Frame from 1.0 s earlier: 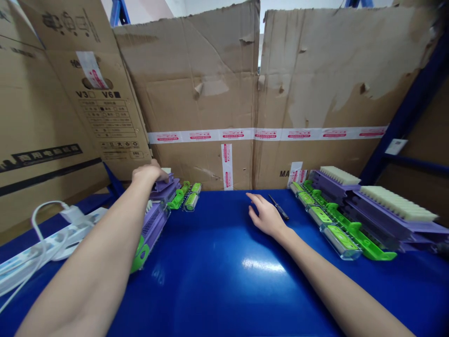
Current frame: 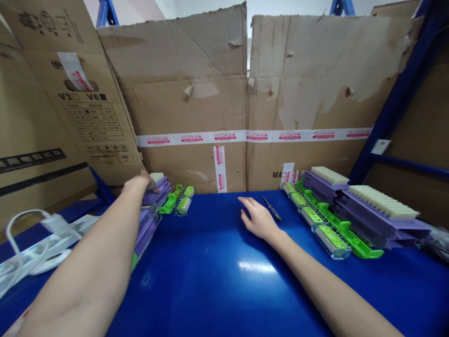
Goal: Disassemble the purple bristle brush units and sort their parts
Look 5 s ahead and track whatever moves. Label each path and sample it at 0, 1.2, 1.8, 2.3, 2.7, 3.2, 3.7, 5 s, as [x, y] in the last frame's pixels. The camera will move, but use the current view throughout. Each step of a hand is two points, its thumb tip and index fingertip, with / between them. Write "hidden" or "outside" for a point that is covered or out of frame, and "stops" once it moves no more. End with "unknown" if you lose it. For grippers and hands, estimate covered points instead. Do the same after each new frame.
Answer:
purple bristle brush unit: [145, 227] [145, 227] [110, 245] [198, 221] [235, 211] [234, 211] [228, 205] [228, 204]
clear plastic cover: hidden hidden hidden hidden hidden [251, 211] [246, 198] hidden
white roller with green holder: hidden hidden hidden hidden hidden hidden [245, 196] [235, 223]
green curved end cap: [116, 267] [116, 267] [103, 270] hidden hidden hidden [211, 221] [229, 179]
right hand: [244, 210]/[237, 198] [244, 211]/[236, 198] [243, 212]/[235, 200] [244, 210]/[236, 199] [247, 204]/[245, 195] [242, 224]/[241, 198] [249, 204]/[244, 195] [232, 216]/[240, 190]

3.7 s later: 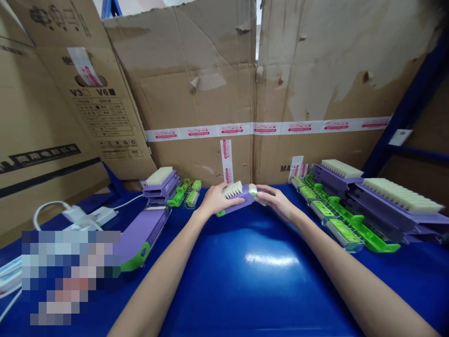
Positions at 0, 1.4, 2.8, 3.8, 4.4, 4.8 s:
purple bristle brush unit: [236, 198] [238, 196] [228, 189] [226, 189] [232, 187] [230, 186]
small black screwdriver: [281, 203] [281, 203] [270, 189] [261, 193] [264, 190] [259, 197]
white roller with green holder: [253, 189] [243, 215] [241, 197] [239, 198] [237, 196] [232, 199]
green curved end cap: [220, 213] [238, 172] hidden hidden [232, 175] [232, 175]
left hand: [242, 203]/[233, 193] [235, 190]/[228, 184] [234, 204]/[237, 186] [231, 203]/[239, 190] [231, 203]/[235, 187] [237, 206]/[230, 186]
right hand: [257, 197]/[251, 188] [240, 208]/[248, 183] [262, 186]/[264, 180] [259, 193]/[258, 189] [263, 190]/[261, 186] [257, 196]/[253, 194]

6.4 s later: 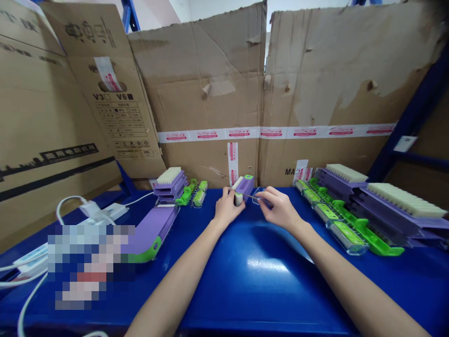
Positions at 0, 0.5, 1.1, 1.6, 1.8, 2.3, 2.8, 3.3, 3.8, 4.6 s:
purple bristle brush unit: [244, 186] [252, 189] [253, 188] [256, 190] [253, 192] stops
small black screwdriver: [261, 199] [258, 200] [253, 200] [253, 195] [262, 185] [284, 188] [281, 193] hidden hidden hidden
clear plastic cover: [257, 195] [257, 195] [257, 195] [257, 195] [257, 195] [257, 195] [257, 195] [262, 208] [261, 207] [257, 208]
white roller with green holder: [239, 198] [239, 198] [240, 197] [238, 195] [239, 195] [229, 191] [247, 198] [255, 196] [258, 201] [255, 205]
green curved end cap: [248, 177] [262, 181] [262, 180] [266, 182] stops
left hand: [244, 202]/[238, 196] [244, 202]/[239, 201] [244, 200]/[241, 196] [242, 199]/[239, 196] [242, 198]/[237, 195] [232, 191]/[226, 188] [249, 202]/[245, 193] [251, 203]/[252, 191] [255, 205]/[255, 200] [256, 210]/[252, 199]
right hand: [261, 201]/[254, 198] [259, 201]/[252, 199] [255, 204]/[249, 201] [257, 201]/[249, 195] [268, 193]/[259, 187] [285, 192]/[284, 185] [279, 193]/[278, 190] [264, 199]/[260, 198] stops

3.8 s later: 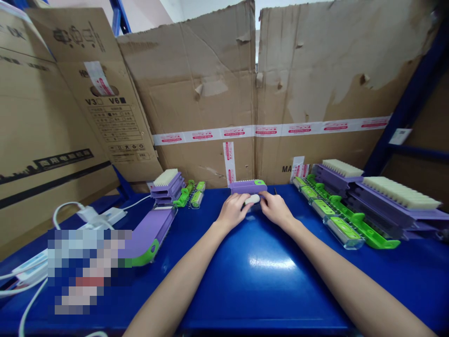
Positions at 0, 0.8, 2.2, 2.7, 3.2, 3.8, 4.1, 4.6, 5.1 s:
purple bristle brush unit: [248, 187] [248, 187] [246, 189] [245, 188] [245, 188] [243, 187] [237, 180] [252, 188] [268, 180]
green curved end cap: [260, 183] [260, 183] [253, 178] [252, 177] [252, 177] [252, 174] [251, 172] [270, 178] hidden
left hand: [252, 204]/[252, 199] [253, 208]/[249, 198] [239, 196]/[241, 190] [237, 199]/[237, 186] [240, 203]/[238, 186] [234, 193]/[231, 185] [226, 186]/[225, 182] [242, 198]/[241, 191] [235, 186]/[239, 191]
right hand: [262, 199]/[256, 195] [262, 199]/[258, 193] [253, 208]/[250, 195] [254, 207]/[250, 195] [254, 207]/[251, 195] [255, 205]/[253, 194] [256, 194]/[265, 177] [259, 187]/[276, 172] [278, 177]/[289, 171]

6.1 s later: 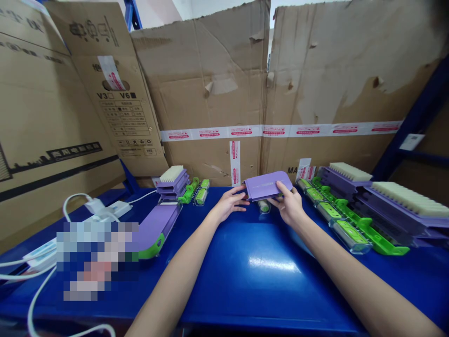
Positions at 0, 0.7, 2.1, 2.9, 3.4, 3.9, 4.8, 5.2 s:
purple bristle brush unit: [268, 186] [249, 189] [253, 196] [249, 199] [246, 199] [235, 185] [243, 190] [247, 196]
green curved end cap: hidden [267, 189] [266, 197] [265, 196] [264, 196] [281, 191] hidden hidden
left hand: [246, 195]/[246, 187] [234, 183]/[231, 183] [250, 206]/[251, 189] [242, 204]/[247, 185] [244, 206]/[248, 187] [242, 196]/[228, 177] [247, 199]/[239, 180] [245, 203]/[246, 186]
right hand: [276, 181]/[281, 182] [253, 198]/[265, 176] [255, 208]/[259, 177] [250, 208]/[247, 185] [258, 209]/[257, 180] [275, 191]/[286, 178] [258, 200]/[253, 185] [260, 200]/[250, 186]

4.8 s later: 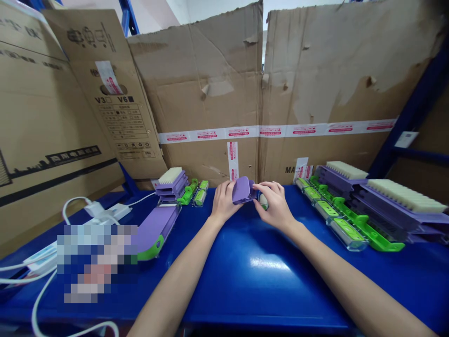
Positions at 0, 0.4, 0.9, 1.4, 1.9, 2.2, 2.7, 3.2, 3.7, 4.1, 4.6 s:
purple bristle brush unit: [241, 190] [245, 196] [239, 190] [233, 184] [236, 187] stops
long metal spring: hidden hidden [264, 186] [270, 187] [268, 186] [268, 188] [267, 192] [271, 190] [272, 190] [272, 191] [293, 181]
small flat green plate: hidden hidden hidden [251, 187] [251, 187] [251, 187] [247, 203] [252, 201] [251, 196] [243, 198] [245, 204]
left hand: [245, 200]/[236, 181] [243, 203]/[243, 187] [238, 200]/[233, 181] [236, 193]/[223, 180] [246, 199]/[236, 184] [245, 199]/[244, 183] [248, 200]/[252, 191] [256, 207]/[252, 193] [257, 198]/[256, 191] [246, 181]/[248, 186] [254, 208]/[252, 200]
right hand: [256, 200]/[250, 185] [257, 200]/[247, 186] [277, 188]/[275, 173] [286, 188]/[290, 179] [286, 185]/[290, 179] [283, 185]/[285, 180] [267, 183]/[265, 186] [259, 194]/[257, 190] [261, 192]/[259, 194] [261, 193]/[261, 187] [275, 181]/[276, 186]

